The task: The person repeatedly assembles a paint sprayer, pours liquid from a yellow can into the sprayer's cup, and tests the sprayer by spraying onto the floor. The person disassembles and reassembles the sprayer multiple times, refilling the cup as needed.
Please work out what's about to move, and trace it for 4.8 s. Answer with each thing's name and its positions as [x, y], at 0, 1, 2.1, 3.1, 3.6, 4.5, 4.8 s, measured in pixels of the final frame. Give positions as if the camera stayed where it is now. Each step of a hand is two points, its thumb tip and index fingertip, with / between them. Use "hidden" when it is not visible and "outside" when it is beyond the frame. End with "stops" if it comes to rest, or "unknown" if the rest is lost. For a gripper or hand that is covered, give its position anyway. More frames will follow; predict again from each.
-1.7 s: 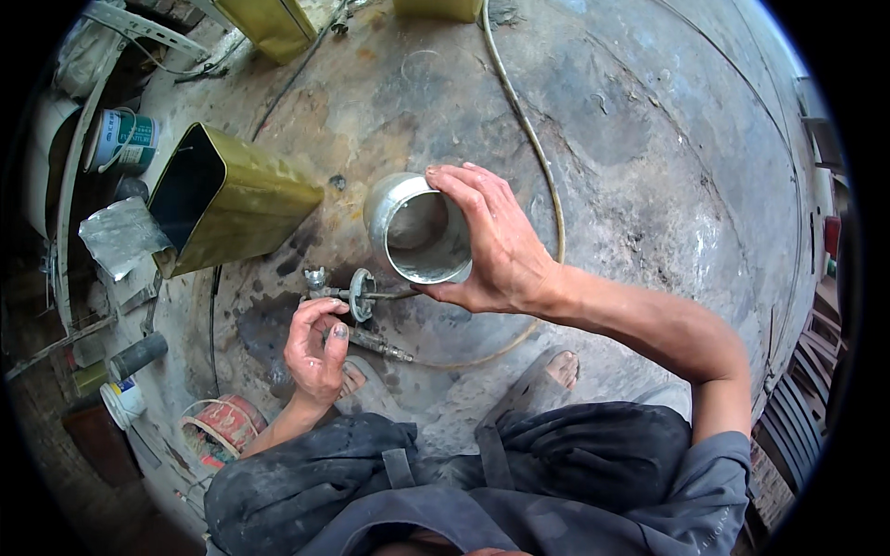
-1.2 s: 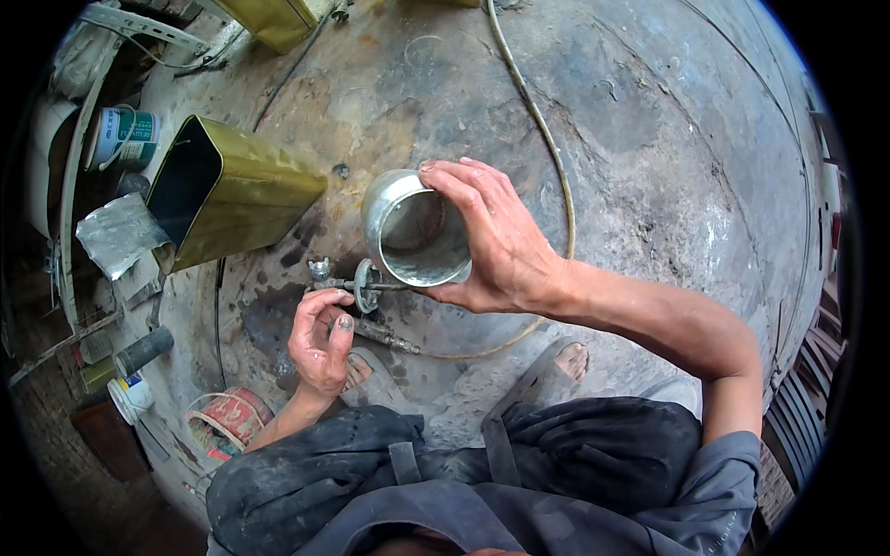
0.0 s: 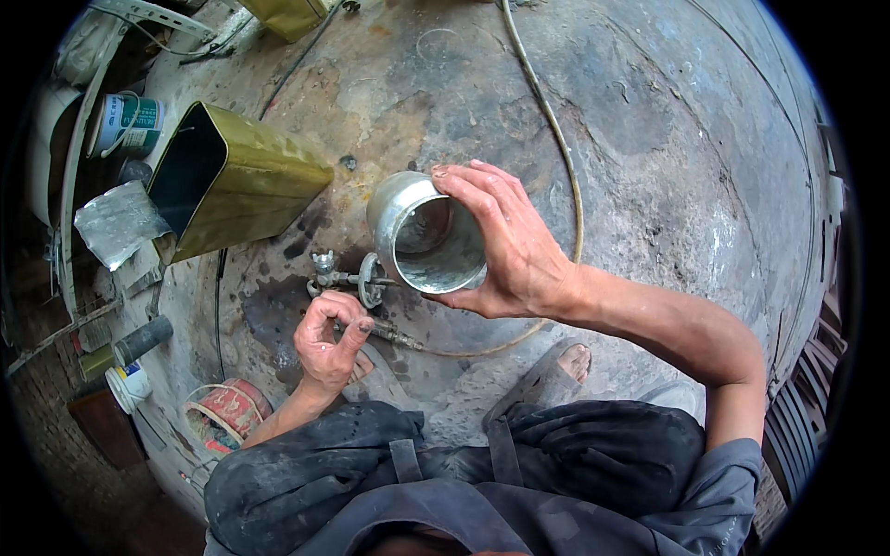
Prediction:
metal sprayer cup: [427, 232] [423, 234] [399, 169] [397, 159] [397, 159] [399, 177] [402, 178]
spray gun with lid and hose: [353, 284] [353, 284] [353, 284] [393, 327] [579, 122] [408, 150] [408, 159]
left hand: [363, 317]/[353, 320] [375, 317]/[382, 305] [347, 290]/[337, 267] [369, 316]/[379, 326] [384, 215]/[329, 157] [444, 207]/[373, 151] [449, 209]/[374, 150]
right hand: [444, 286]/[443, 179] [447, 287]/[437, 181] [426, 205]/[392, 123] [432, 378]/[425, 320] [560, 229]/[560, 228] [417, 223]/[417, 207] [466, 222]/[417, 192]

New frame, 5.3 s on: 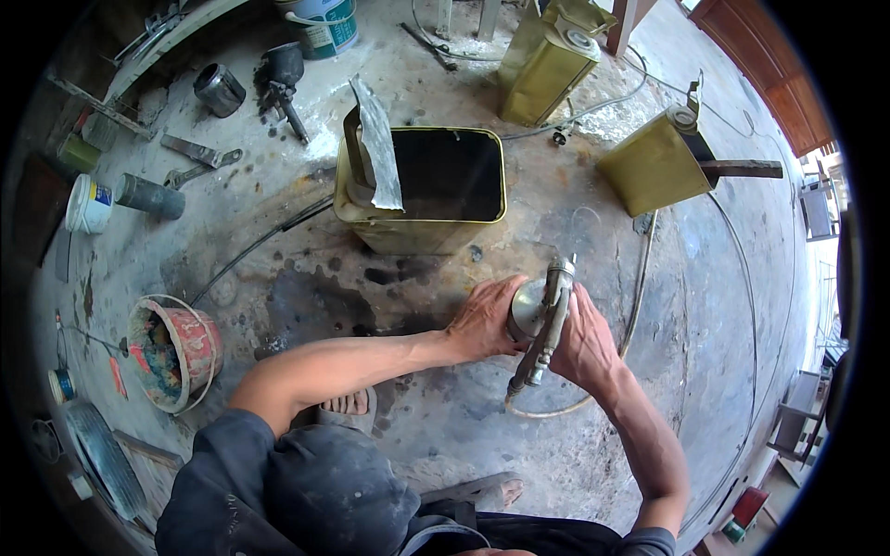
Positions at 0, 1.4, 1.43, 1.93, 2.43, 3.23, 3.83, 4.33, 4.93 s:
metal sprayer cup: [530, 311] [490, 356] [493, 356] [493, 331] [515, 302] [519, 393] [505, 403] stops
spray gun with lid and hose: [551, 314] [555, 396] [557, 397] [563, 355] [607, 307] [585, 382] [547, 388] [518, 396] [516, 396]
left hand: [528, 349]/[526, 274] [462, 303]/[506, 340] [464, 305]/[505, 341] [450, 298]/[493, 315] [460, 286]/[511, 297] [470, 457]/[479, 442] [363, 462]/[367, 444] [365, 452]/[373, 441] [367, 454]/[369, 441]
right hand: [527, 346]/[549, 296] [481, 382]/[512, 316] [483, 381]/[516, 316] [527, 401]/[540, 339] [575, 329]/[580, 305] [567, 403]/[591, 348] [538, 413]/[548, 361] [509, 418]/[516, 369] [508, 414]/[514, 364]

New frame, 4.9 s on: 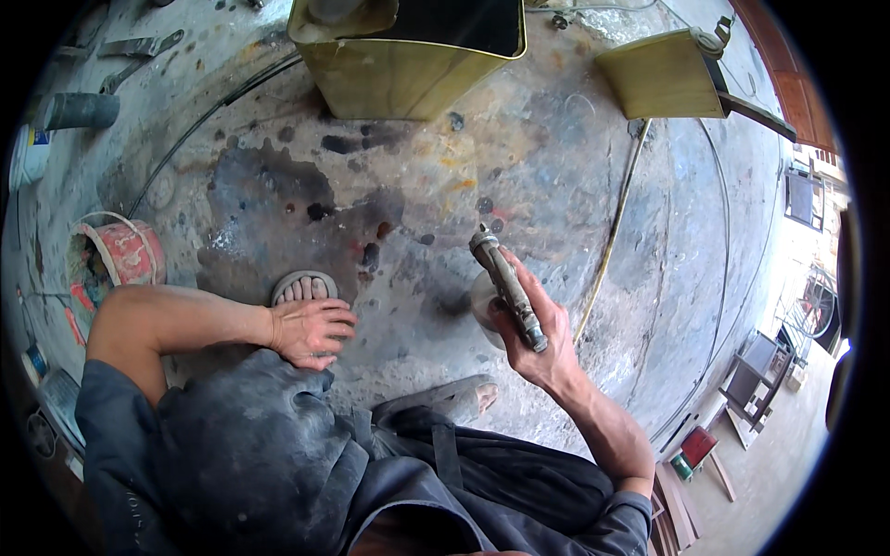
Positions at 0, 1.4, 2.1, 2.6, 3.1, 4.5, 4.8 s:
metal sprayer cup: [491, 304] [493, 338] [520, 364] [514, 379] [519, 368] [539, 356] [542, 376]
spray gun with lid and hose: [508, 289] [497, 347] [508, 384] [494, 402] [509, 393] [543, 372] [535, 398]
right hand: [496, 311]/[505, 250] [492, 373]/[489, 315] [509, 410]/[498, 360] [506, 427]/[483, 379] [514, 418]/[501, 368] [535, 397]/[539, 350] [542, 422]/[527, 376]

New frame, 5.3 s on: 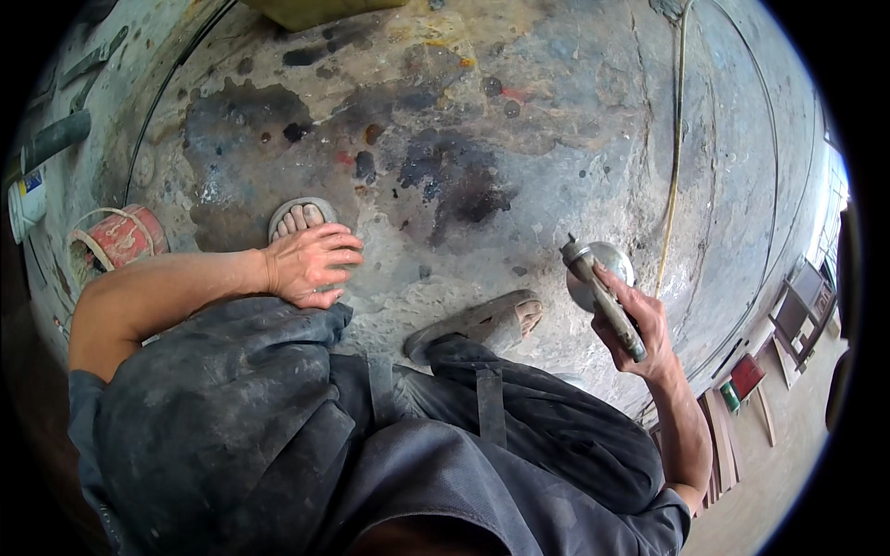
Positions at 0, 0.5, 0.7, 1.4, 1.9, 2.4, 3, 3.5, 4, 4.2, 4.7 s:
metal sprayer cup: [601, 275] [593, 290] [605, 279] [607, 281] [598, 292] [594, 294] [595, 292] [602, 281] [614, 239] [599, 277] [606, 188]
spray gun with lid and hose: [602, 297] [599, 307] [610, 301] [615, 301] [606, 307] [597, 314] [601, 313] [613, 299] [694, 258] [664, 242] [720, 210]
right hand: [596, 327]/[596, 269] [597, 338]/[590, 283] [605, 331]/[604, 276] [605, 331]/[608, 275] [603, 336]/[599, 280] [591, 343]/[590, 284] [595, 340]/[597, 283] [606, 329]/[609, 270] [676, 275]/[684, 222] [679, 244]/[662, 223] [708, 199]/[669, 189]

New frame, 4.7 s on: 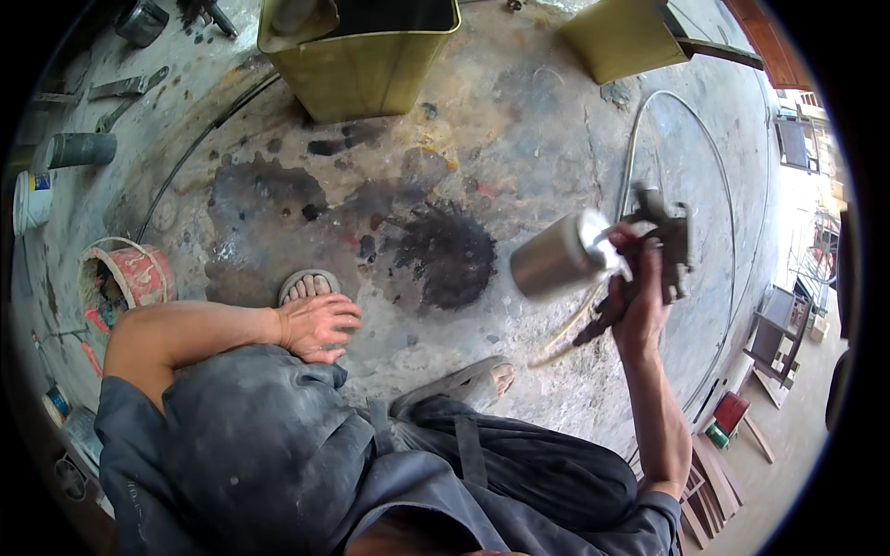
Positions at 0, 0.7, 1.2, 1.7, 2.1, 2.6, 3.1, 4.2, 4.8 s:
metal sprayer cup: [559, 257] [476, 212] [470, 234] [452, 287] [404, 235] [383, 233] [372, 232] [359, 220] [362, 219]
spray gun with lid and hose: [651, 257] [602, 198] [569, 224] [519, 310] [646, 243] [678, 218] [564, 228] [512, 206] [512, 206]
left hand: [338, 353]/[345, 339] [406, 173]/[480, 188] [417, 187]/[470, 209] [417, 260]/[464, 258] [382, 175]/[426, 212] [353, 160]/[406, 195] [331, 151]/[395, 183] [311, 139]/[378, 162] [312, 136]/[380, 160]
right hand: [638, 251]/[609, 251] [613, 211]/[551, 182] [463, 314]/[488, 173] [435, 345]/[397, 223] [446, 359]/[428, 125] [480, 354]/[465, 117] [554, 235]/[561, 183] [477, 252]/[467, 226] [472, 280]/[457, 261]

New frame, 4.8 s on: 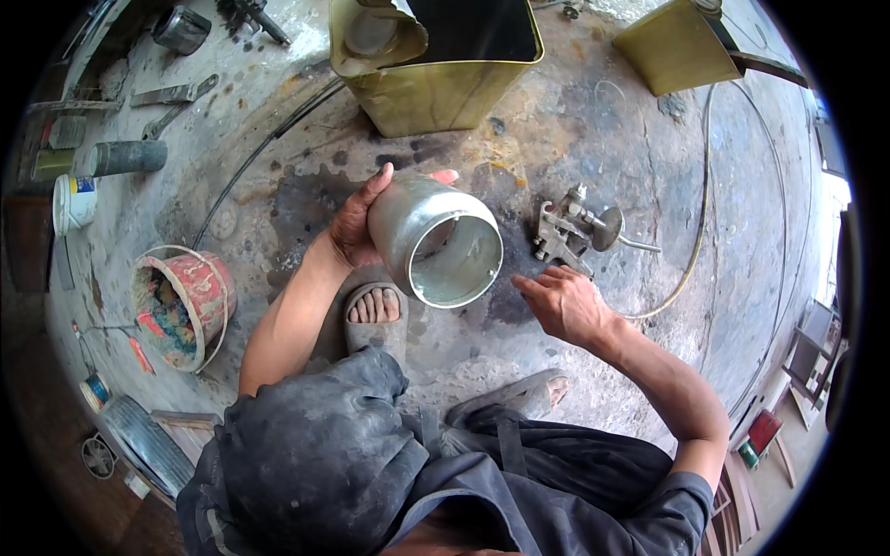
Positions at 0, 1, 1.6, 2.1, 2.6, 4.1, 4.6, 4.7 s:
metal sprayer cup: [435, 240] [436, 237] [434, 236] [433, 221] [621, 278] [493, 170] stops
yellow can with cut-open lid: [432, 61] [432, 61] [432, 61] [432, 61] [432, 61] [428, 44] [483, 166] [494, 193]
left hand: [385, 158]/[450, 179] [388, 156]/[452, 177] [384, 163]/[447, 180] [397, 188]/[442, 202] [493, 240]/[501, 211] [374, 93]/[363, 54] [354, 156]/[373, 12] [359, 174]/[382, 25]
right hand: [536, 299]/[523, 280] [533, 283]/[519, 264] [525, 291]/[510, 272] [504, 284]/[518, 241] [683, 284]/[663, 281] [519, 232]/[514, 201] [540, 305]/[531, 285] [538, 295]/[529, 275]

